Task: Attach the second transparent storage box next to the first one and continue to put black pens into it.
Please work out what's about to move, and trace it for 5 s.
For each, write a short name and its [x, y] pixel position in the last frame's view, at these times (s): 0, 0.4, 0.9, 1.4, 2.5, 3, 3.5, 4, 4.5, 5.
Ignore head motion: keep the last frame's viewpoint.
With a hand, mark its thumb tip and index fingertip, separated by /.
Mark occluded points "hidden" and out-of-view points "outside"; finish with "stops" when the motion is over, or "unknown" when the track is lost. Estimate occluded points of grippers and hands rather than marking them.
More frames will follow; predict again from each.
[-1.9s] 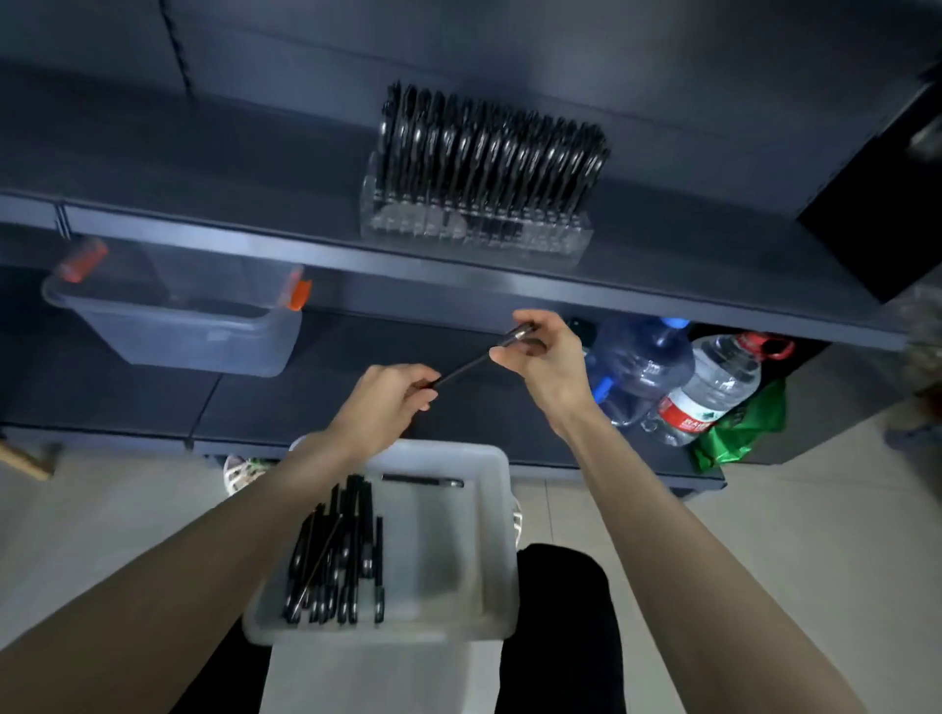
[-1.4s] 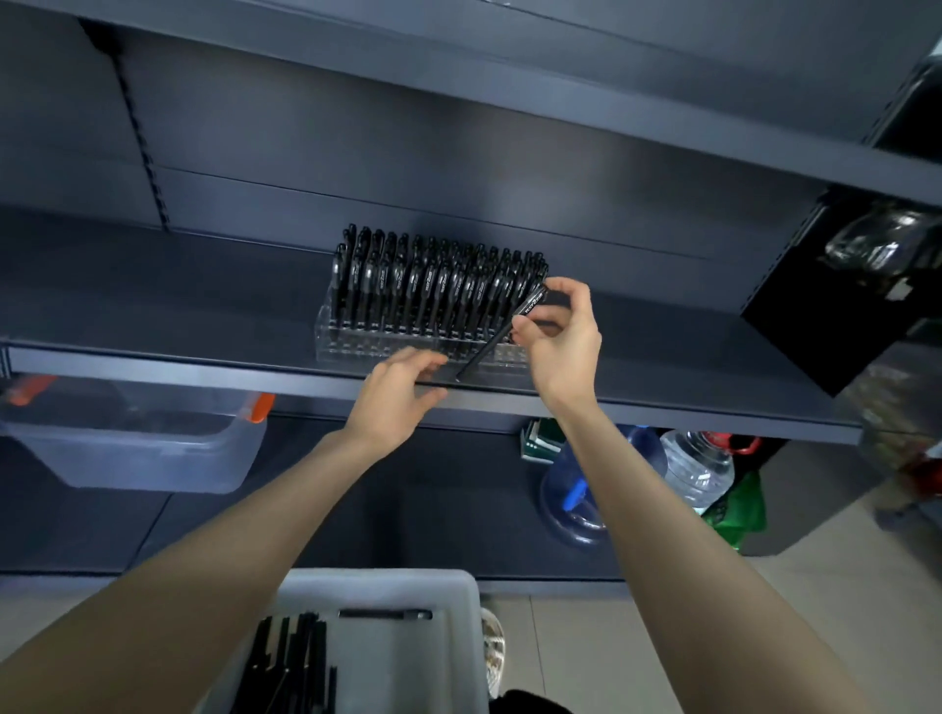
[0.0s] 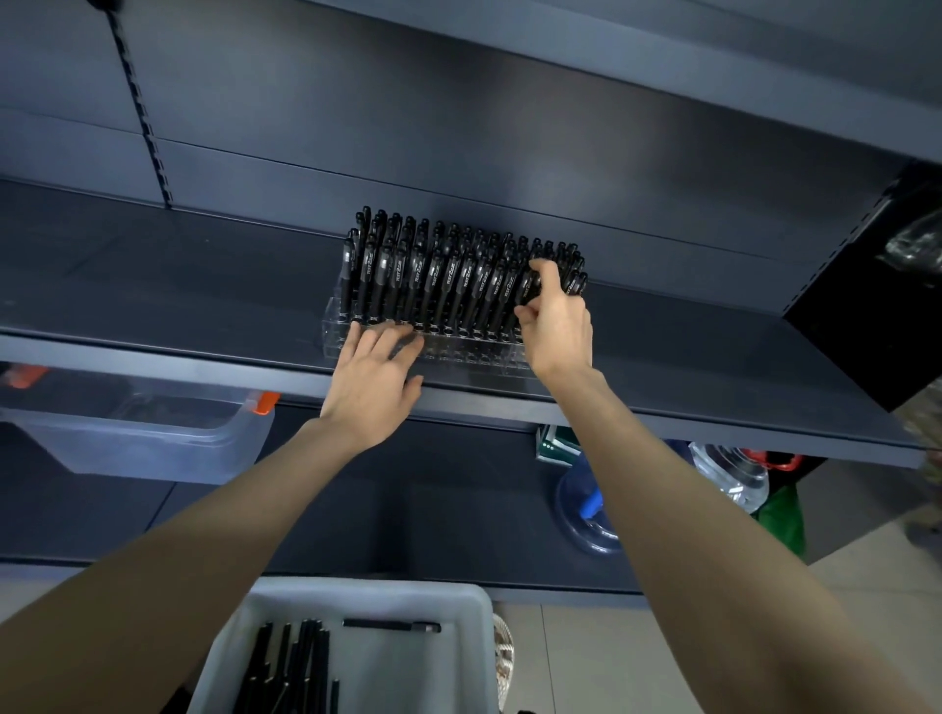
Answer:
black pen: outside outside outside outside [528, 367] [567, 291] [542, 300] [542, 294] hidden hidden
left hand: [417, 369]/[416, 327] [297, 545]/[284, 502] outside/[204, 686] outside/[205, 688] [474, 417]/[478, 391] [439, 374]/[437, 335] [436, 374]/[436, 336] [436, 375]/[433, 338] [396, 423]/[392, 383] outside/[201, 672]
right hand: [532, 307]/[537, 258] [434, 464]/[448, 432] outside/[345, 711] outside [545, 357]/[577, 324] [579, 275]/[589, 242] [558, 296]/[555, 259] [554, 294]/[553, 258] [506, 357]/[517, 314] [345, 679]/[355, 656]

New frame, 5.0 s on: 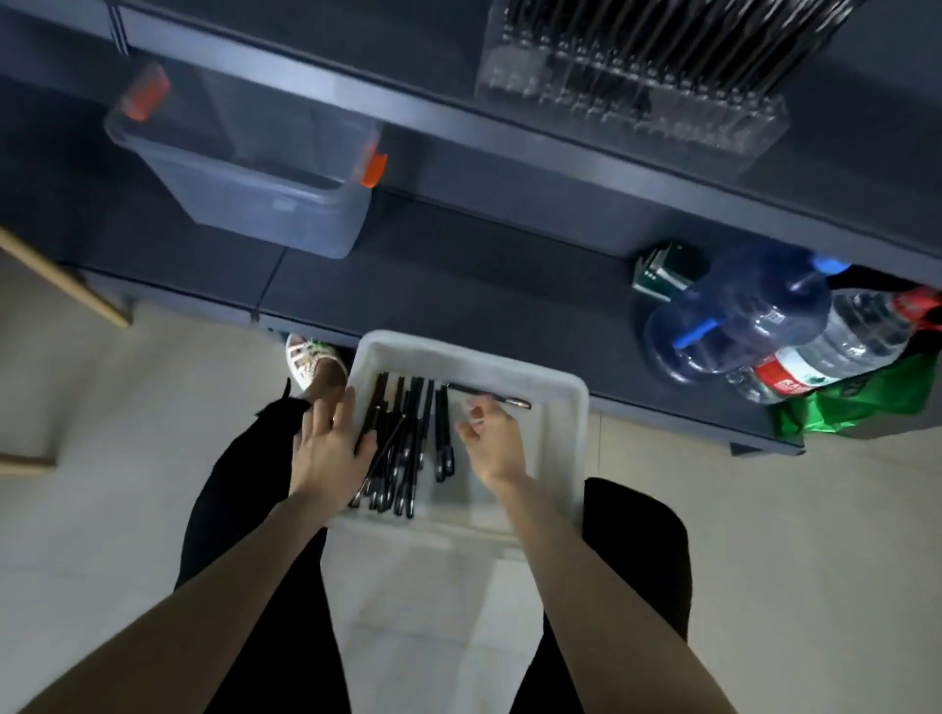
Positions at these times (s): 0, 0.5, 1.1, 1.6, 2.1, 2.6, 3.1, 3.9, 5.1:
black pen: [446, 431] [441, 432] [475, 409] [723, 199] [906, 5] [833, 27] [807, 39] hidden hidden
left hand: [370, 436]/[347, 391] [378, 444]/[347, 408] [433, 404]/[426, 360] [638, 249]/[642, 246] [671, 109]/[683, 58] [632, 136]/[645, 91] [649, 125]/[644, 95] [510, 233]/[504, 190] [370, 438]/[345, 398]
right hand: [460, 421]/[466, 409] [429, 449]/[447, 448] [496, 417]/[493, 403] [747, 191]/[799, 139] outside [860, 20]/outside [828, 21]/outside [659, 175]/[678, 141] [437, 438]/[431, 441]

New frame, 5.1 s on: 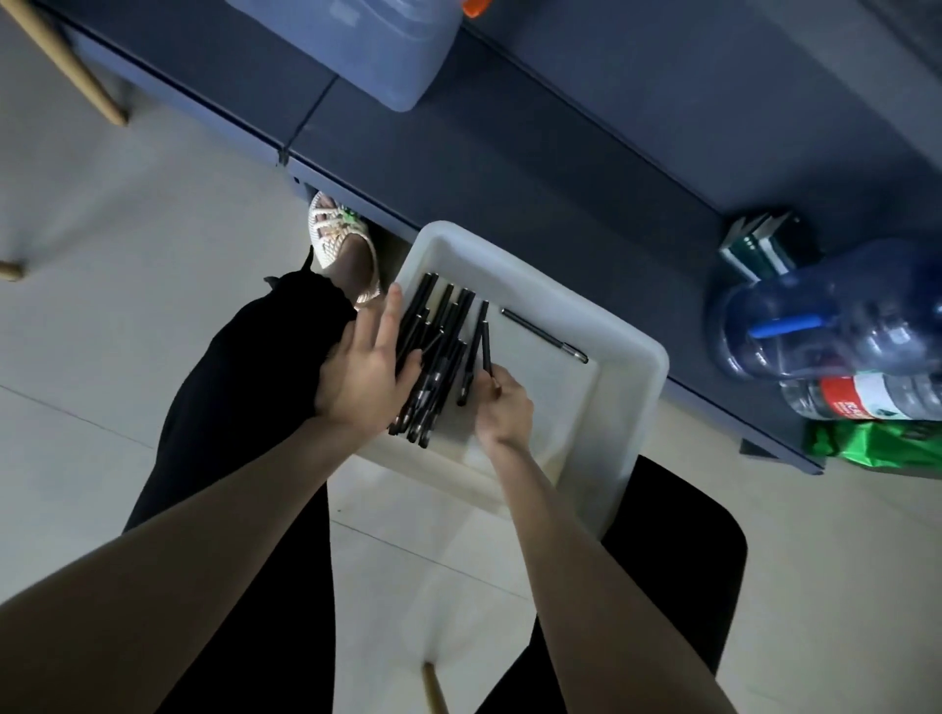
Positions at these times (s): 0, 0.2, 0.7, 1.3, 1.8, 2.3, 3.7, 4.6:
black pen: [487, 358] [521, 347] outside outside outside outside hidden hidden
black pen: [473, 355] [473, 355] [473, 355] [473, 355] [473, 355] [473, 355] [474, 351] outside
left hand: [415, 352]/[392, 293] [446, 341]/[452, 284] [868, 248]/[867, 236] outside outside outside [417, 353]/[389, 303] [889, 241]/[882, 222]
right hand: [484, 369]/[474, 368] [537, 381]/[522, 358] outside outside outside outside [473, 372]/[481, 378] outside

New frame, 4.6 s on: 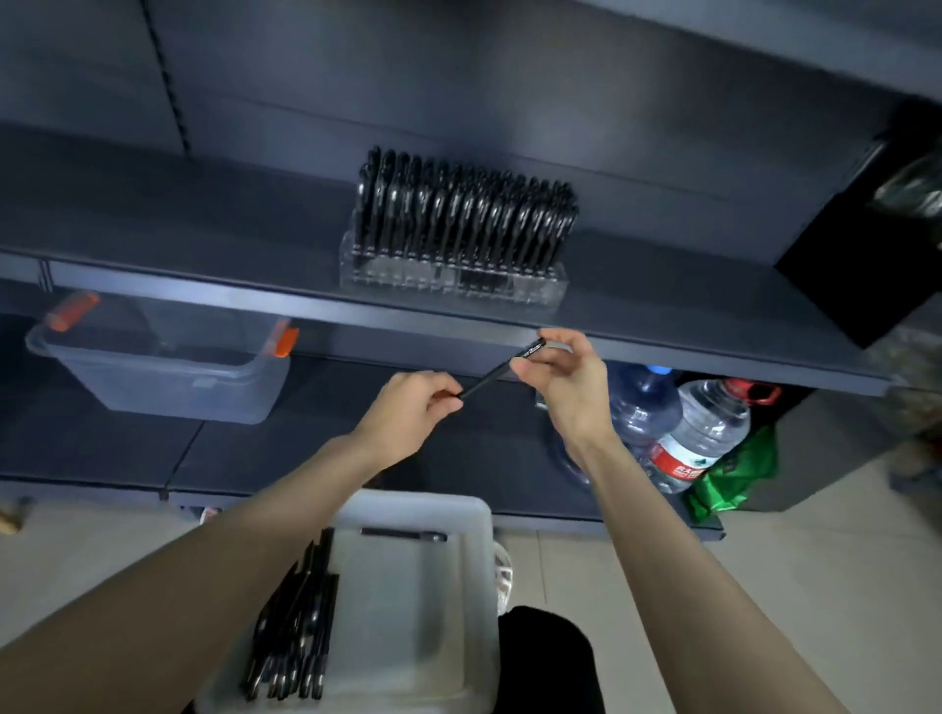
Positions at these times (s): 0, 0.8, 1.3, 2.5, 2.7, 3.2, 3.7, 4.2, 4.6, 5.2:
black pen: [500, 369] [584, 228] [561, 246] hidden hidden hidden hidden hidden hidden hidden
black pen: [405, 534] [405, 534] [405, 534] [405, 534] [391, 550] [353, 520] [357, 307] [365, 177] [366, 203] [367, 212]
left hand: [456, 397]/[459, 388] [489, 294]/[478, 278] [490, 294]/[477, 280] [288, 570]/[257, 536] [285, 569]/[258, 536] [307, 542]/[305, 494] [329, 354]/[330, 358] [352, 281]/[335, 225] [353, 266]/[347, 227] [351, 268]/[345, 227]
right hand: [516, 363]/[538, 336] [602, 208]/[616, 184] [583, 227]/[584, 203] [409, 535]/[417, 513] [408, 551]/[410, 528] [374, 514]/[371, 507] [358, 291]/[367, 250] [362, 160]/[377, 127] [359, 190]/[366, 157] [360, 200]/[365, 168]

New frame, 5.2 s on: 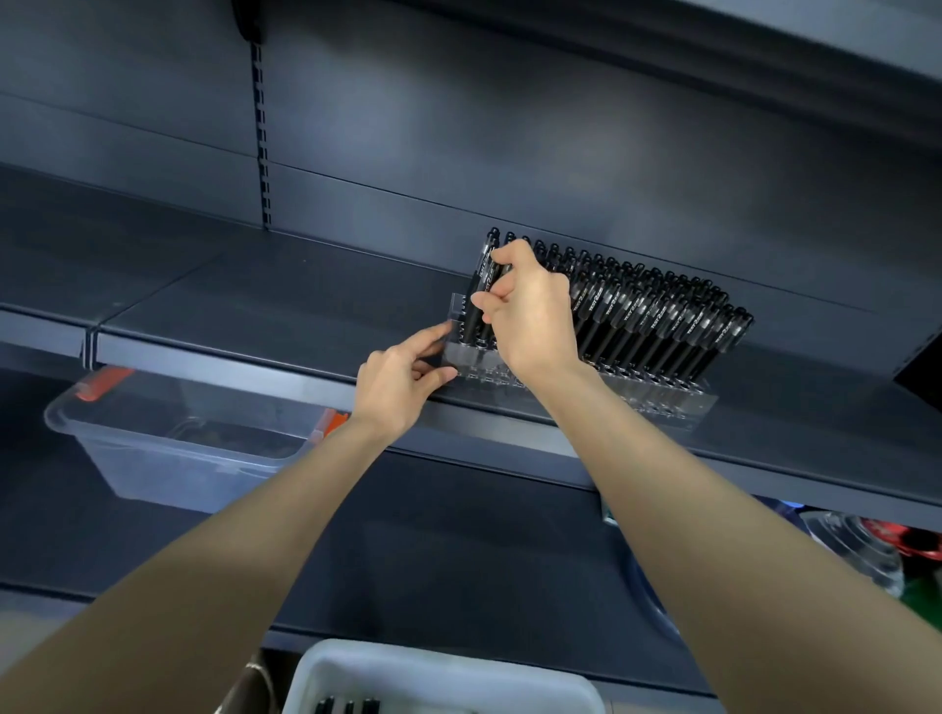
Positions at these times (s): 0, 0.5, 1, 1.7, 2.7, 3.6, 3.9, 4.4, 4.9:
black pen: hidden hidden hidden outside [557, 325] [507, 305] [505, 310] hidden hidden
left hand: [453, 367]/[450, 318] [412, 430]/[403, 375] outside outside [492, 400]/[473, 352] [456, 360]/[449, 324] [452, 363]/[446, 318] [338, 590]/[326, 547] outside
right hand: [481, 290]/[491, 254] [480, 358]/[498, 316] outside outside [578, 298]/[616, 255] [515, 292]/[512, 246] [509, 301]/[511, 251] [440, 535]/[454, 499] outside

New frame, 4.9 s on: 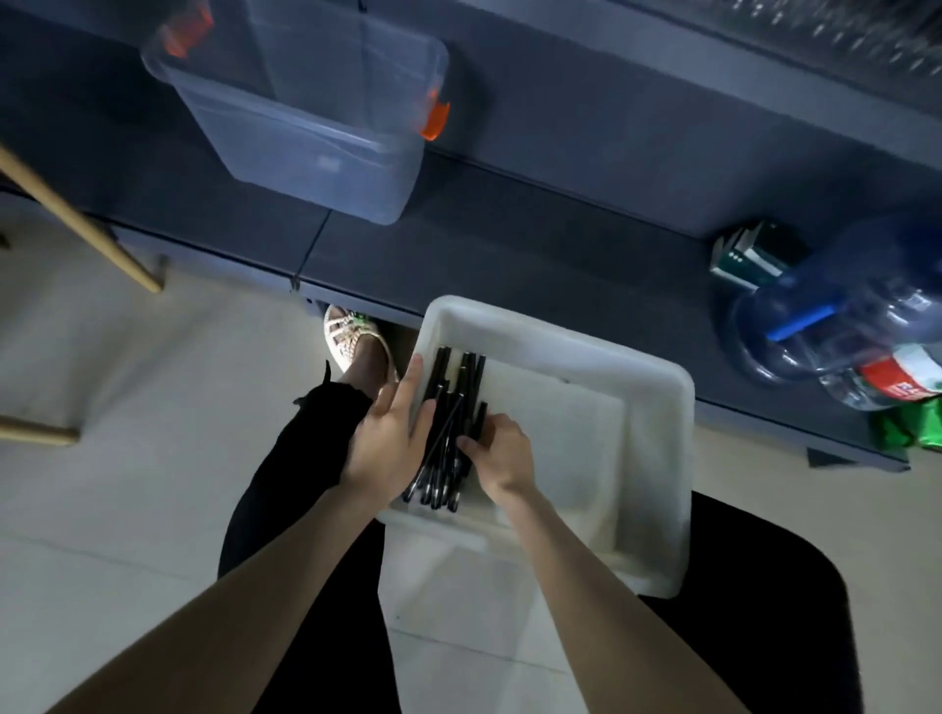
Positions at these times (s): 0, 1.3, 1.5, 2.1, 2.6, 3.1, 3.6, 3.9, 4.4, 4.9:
black pen: [469, 455] outside outside outside outside outside hidden hidden hidden hidden
black pen: hidden hidden hidden hidden hidden hidden [479, 462] [479, 462] [489, 450] [615, 282]
left hand: [434, 399]/[416, 356] [681, 57]/[695, 39] outside outside outside outside [443, 357]/[426, 322] [431, 410]/[407, 357] [428, 414]/[410, 360] [545, 289]/[553, 271]
right hand: [459, 433]/[476, 425] outside outside outside outside outside [525, 347]/[535, 329] [471, 450]/[488, 434] [484, 440]/[483, 439] [645, 266]/[659, 250]

